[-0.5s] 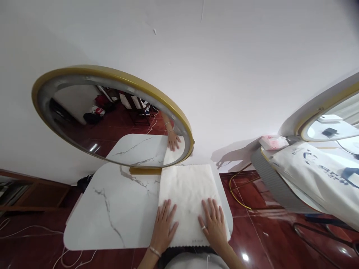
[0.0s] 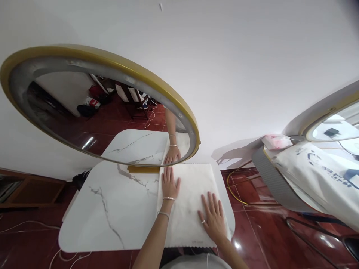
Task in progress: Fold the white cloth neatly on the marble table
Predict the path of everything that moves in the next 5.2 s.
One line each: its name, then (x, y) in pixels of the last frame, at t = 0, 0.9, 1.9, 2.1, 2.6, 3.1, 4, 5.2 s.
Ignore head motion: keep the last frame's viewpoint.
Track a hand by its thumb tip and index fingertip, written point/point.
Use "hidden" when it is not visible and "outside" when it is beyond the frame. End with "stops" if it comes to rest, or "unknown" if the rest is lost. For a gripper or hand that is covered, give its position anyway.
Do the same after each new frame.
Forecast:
white cloth: (190, 204) (142, 209) (117, 209) (113, 207) (113, 205) (118, 189) (115, 191) (143, 213)
left hand: (179, 177)/(172, 166) (150, 184)/(155, 173) (143, 191)/(145, 177) (139, 190)/(141, 177) (121, 181)/(122, 171) (118, 169)/(117, 161) (108, 184)/(107, 174) (129, 205)/(128, 193)
right hand: (200, 211)/(202, 196) (154, 215)/(155, 200) (117, 234)/(120, 212) (114, 231)/(117, 210) (124, 189)/(121, 178) (126, 172)/(127, 163) (126, 177)/(125, 167) (136, 239)/(134, 220)

